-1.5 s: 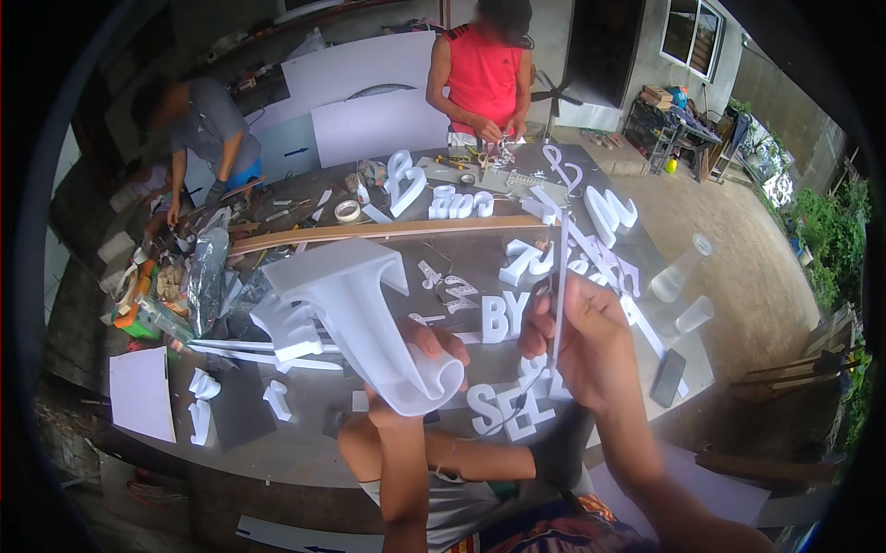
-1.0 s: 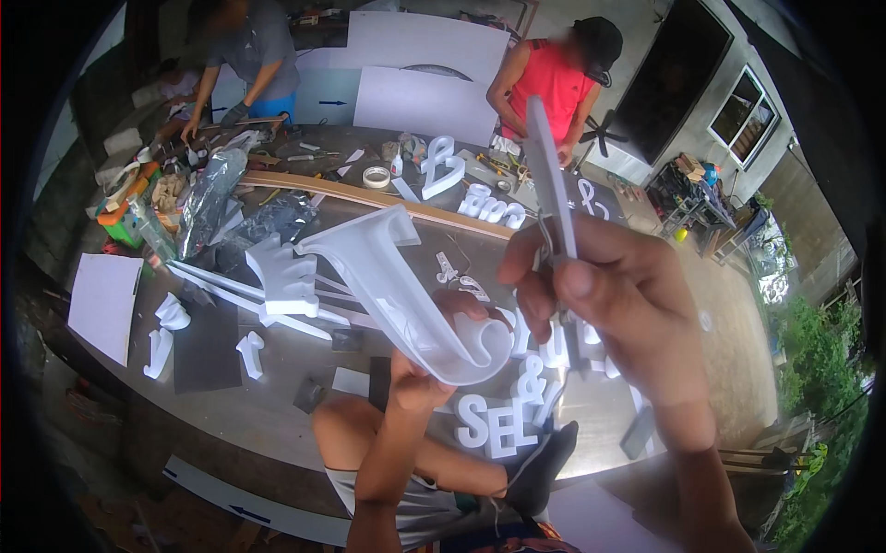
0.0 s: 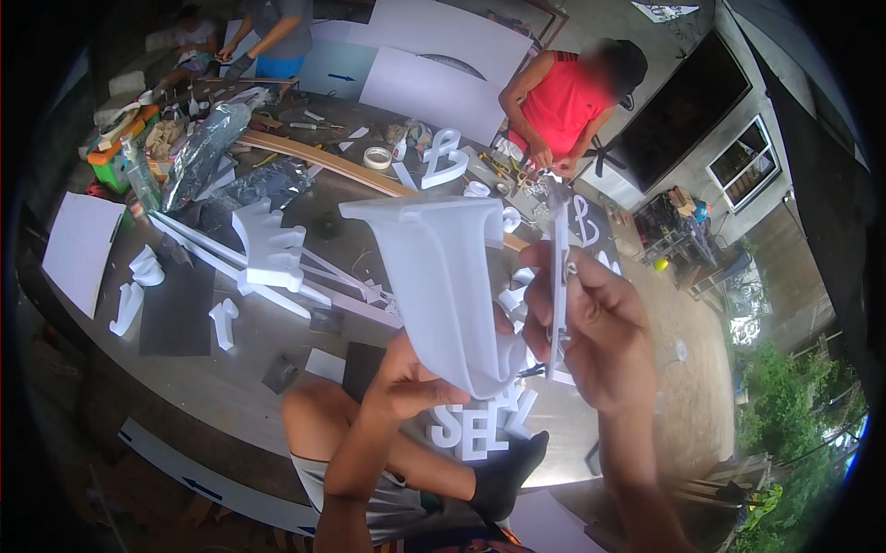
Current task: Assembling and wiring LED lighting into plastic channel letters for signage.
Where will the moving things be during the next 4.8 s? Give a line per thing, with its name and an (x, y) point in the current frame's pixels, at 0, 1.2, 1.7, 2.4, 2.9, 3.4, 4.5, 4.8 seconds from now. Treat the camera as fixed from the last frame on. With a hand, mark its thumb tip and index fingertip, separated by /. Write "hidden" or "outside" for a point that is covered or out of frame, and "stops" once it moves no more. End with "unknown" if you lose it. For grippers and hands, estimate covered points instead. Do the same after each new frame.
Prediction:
hollow white J letter shell: (443, 290) (523, 269) (179, 316) (198, 352) stops
flat J backing plate with LEDs: (559, 288) (641, 316) (617, 349) (615, 369) (610, 365) (606, 372) (530, 372) (578, 368)
left hand: (469, 401)/(491, 320) (503, 369)/(498, 302) (215, 349)/(201, 336) (209, 387)/(193, 376) (247, 427)/(217, 423) (302, 421)/(288, 411) (295, 417)/(287, 411) (294, 417)/(286, 414)
right hand: (576, 282)/(525, 249) (654, 302)/(638, 287) (613, 363)/(601, 338) (617, 374)/(600, 363) (614, 378)/(597, 368) (607, 384)/(592, 371) (540, 380)/(539, 371) (581, 378)/(582, 369)

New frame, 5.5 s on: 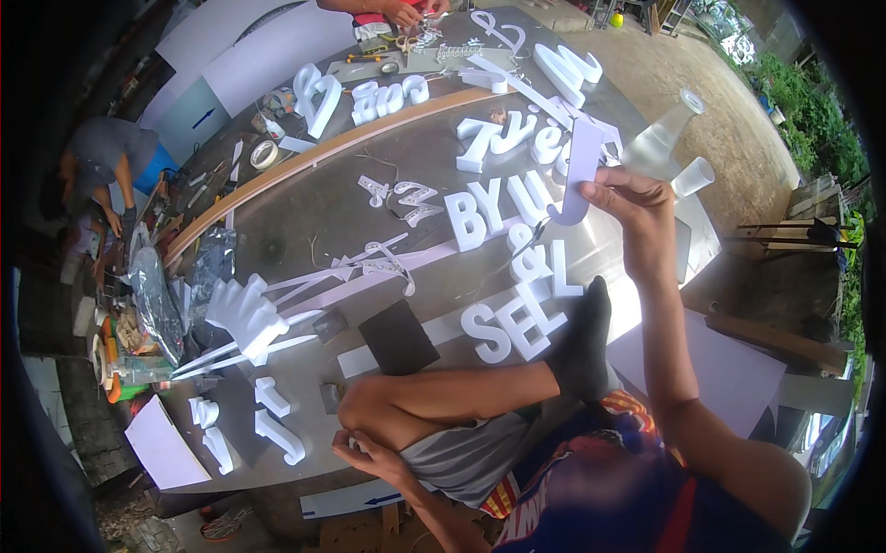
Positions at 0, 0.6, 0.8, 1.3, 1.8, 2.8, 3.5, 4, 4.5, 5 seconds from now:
flat J backing plate with LEDs: (580, 171) (518, 57) (490, 42) (483, 64) (434, 115) (406, 157) stops
white J channel letter with wired LED backing: (485, 80) (485, 80) (485, 80) (485, 80) (485, 80) (481, 80) (410, 84) (279, 186) (261, 180) (280, 161)
left hand: (356, 433)/(349, 431) (355, 430)/(347, 431) (392, 404)/(378, 410) (596, 309)/(581, 307) (597, 310)/(587, 308) (590, 307)/(583, 303) (387, 235)/(333, 223) (321, 220)/(268, 200) (298, 229)/(288, 215) (322, 223)/(309, 210)
right hand: (587, 190)/(584, 177) (530, 67)/(527, 64) (494, 40)/(490, 41) (488, 80)/(496, 74) (447, 124)/(449, 114) (483, 80)/(497, 70) (416, 76)/(411, 103) (324, 152)/(323, 173) (324, 132)/(315, 143) (337, 119)/(324, 126)

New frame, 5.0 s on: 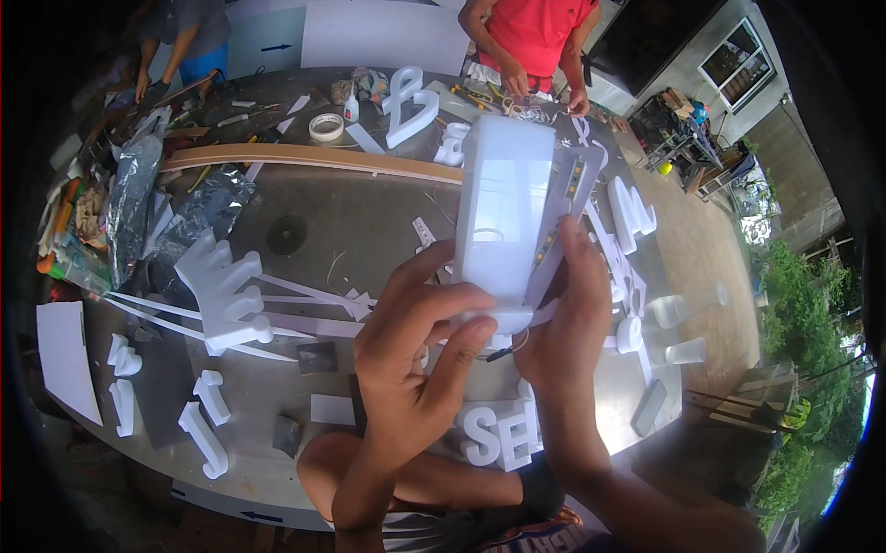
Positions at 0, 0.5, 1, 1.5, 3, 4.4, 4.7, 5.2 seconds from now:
white J channel letter with wired LED backing: (512, 221) (540, 229) (571, 252) (571, 248) (547, 245) (517, 265) (495, 278) (488, 280)
left hand: (490, 319)/(484, 293) (501, 329)/(495, 305) (525, 350)/(521, 326) (534, 343)/(528, 316) (510, 329)/(482, 228) (512, 354)/(493, 239) (456, 365)/(514, 269) (432, 330)/(514, 297)
right hand: (580, 219)/(527, 193) (578, 235)/(532, 199) (631, 257)/(559, 206) (692, 290)/(559, 197) (673, 336)/(590, 198) (559, 218)/(541, 148) (536, 259)/(487, 162) (525, 258)/(473, 193)

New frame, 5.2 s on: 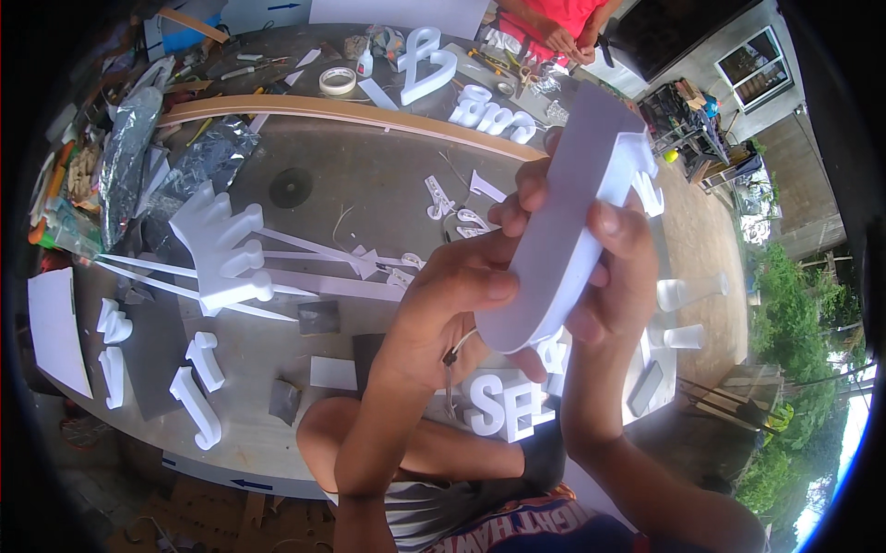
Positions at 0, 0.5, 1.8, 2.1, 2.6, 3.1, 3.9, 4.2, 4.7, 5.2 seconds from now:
white J channel letter with wired LED backing: (568, 228) (598, 203) (584, 240) (592, 248) (582, 256) (572, 246) (556, 251) (589, 241) (675, 272) (652, 287)
left hand: (487, 283)/(565, 255) (582, 298)/(559, 223) (528, 295)/(530, 262) (523, 289)/(528, 260) (529, 303)/(512, 244) (539, 314)/(545, 267) (542, 324)/(552, 297) (536, 299)/(515, 250) (575, 357)/(577, 289) (542, 342)/(549, 321)
right hand: (601, 210)/(529, 141) (639, 186)/(592, 135) (630, 167)/(577, 165) (614, 173)/(575, 168) (606, 194)/(538, 153) (589, 176)/(525, 162) (589, 176)/(505, 184) (637, 191)/(546, 159) (687, 330)/(652, 138) (635, 368)/(655, 155)

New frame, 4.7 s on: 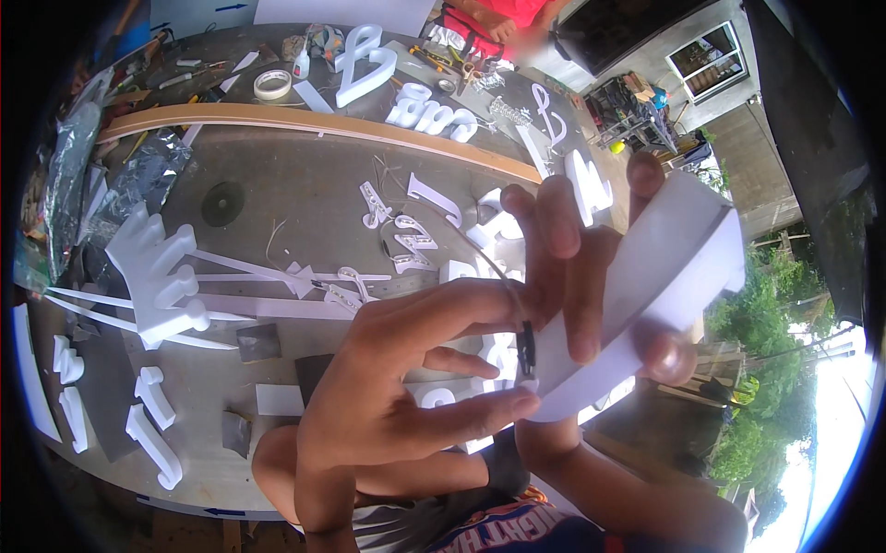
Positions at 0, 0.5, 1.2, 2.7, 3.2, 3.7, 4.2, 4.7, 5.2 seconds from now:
white J channel letter with wired LED backing: (644, 297) (617, 321) (601, 311) (601, 234) (615, 255) (577, 260) (603, 264) (608, 290) (619, 314)
left hand: (526, 395)/(524, 317) (486, 382)/(492, 359) (492, 350)/(493, 330) (492, 334)/(491, 308) (532, 379)/(509, 330) (492, 375)/(479, 344) (510, 374)/(495, 275) (490, 377)/(483, 270) (504, 373)/(501, 278)
right hand: (659, 368)/(615, 136) (597, 415)/(622, 159) (553, 374)/(590, 167) (527, 357)/(544, 215) (556, 370)/(581, 181) (508, 381)/(515, 281) (521, 400)/(558, 208) (680, 362)/(627, 162) (641, 407)/(684, 289)

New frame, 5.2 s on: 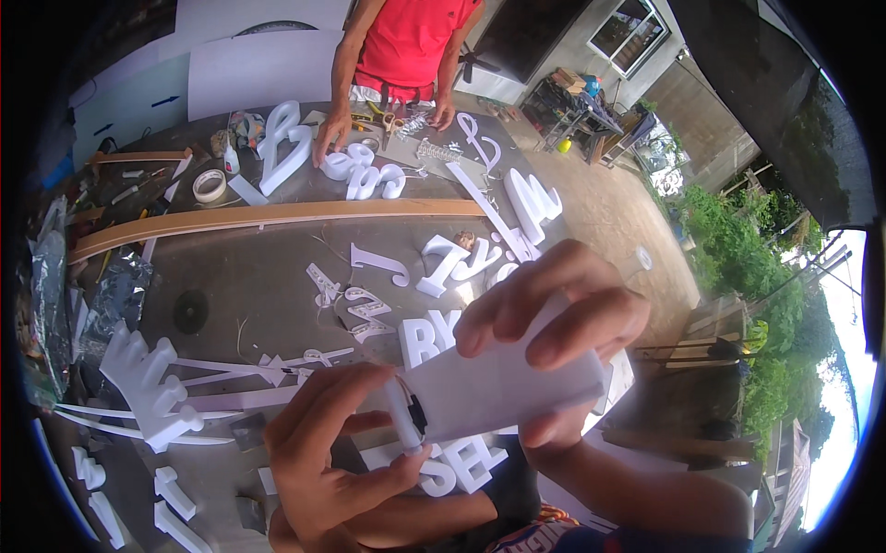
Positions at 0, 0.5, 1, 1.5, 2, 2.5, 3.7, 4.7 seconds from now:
white J channel letter with wired LED backing: (498, 376) (501, 380) (496, 382) (482, 368) (474, 356) (467, 357) hidden (531, 354)
left hand: (421, 439)/(388, 363) (406, 434)/(357, 367) (396, 441)/(341, 365) (389, 425)/(346, 362) (424, 429)/(377, 358) (444, 451)/(391, 365) (498, 370)/(476, 347) (514, 359)/(528, 339)
right hand: (521, 469)/(536, 353) (475, 475)/(604, 284) (493, 463)/(603, 270) (476, 485)/(565, 302) (664, 313)/(565, 347) (628, 307)/(556, 334) (566, 341)/(556, 345) (551, 359)/(539, 355)

